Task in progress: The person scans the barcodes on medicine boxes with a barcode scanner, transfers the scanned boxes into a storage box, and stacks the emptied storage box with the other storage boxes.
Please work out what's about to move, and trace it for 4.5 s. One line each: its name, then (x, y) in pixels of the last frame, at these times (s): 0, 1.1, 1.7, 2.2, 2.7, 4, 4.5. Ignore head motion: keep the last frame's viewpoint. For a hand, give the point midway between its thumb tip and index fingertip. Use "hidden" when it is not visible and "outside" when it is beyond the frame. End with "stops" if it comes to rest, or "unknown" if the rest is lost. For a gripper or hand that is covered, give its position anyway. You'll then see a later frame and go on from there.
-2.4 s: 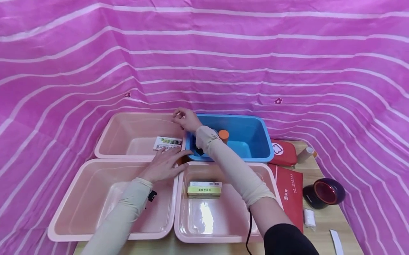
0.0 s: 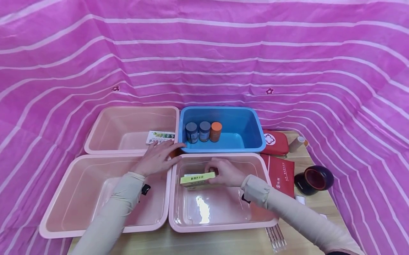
yellow-green medicine box: (198, 180) (252, 162) (304, 169) (302, 179) (304, 183) (286, 159) (207, 133)
right hand: (203, 179) (261, 159) (314, 169) (308, 181) (310, 185) (297, 161) (221, 133)

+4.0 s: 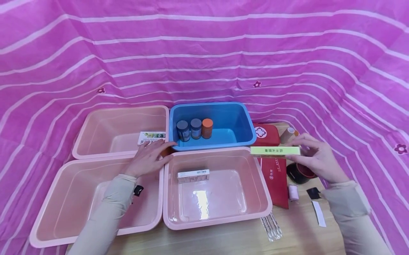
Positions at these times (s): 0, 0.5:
yellow-green medicine box: (275, 151) (195, 130)
right hand: (285, 153) (209, 129)

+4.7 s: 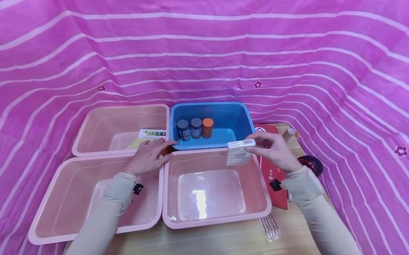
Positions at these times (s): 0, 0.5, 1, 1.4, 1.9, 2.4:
small white medicine box: (240, 152) (292, 153) (296, 165) (295, 166) (288, 154) (213, 123)
right hand: (245, 147) (305, 150) (308, 163) (305, 164) (299, 152) (226, 118)

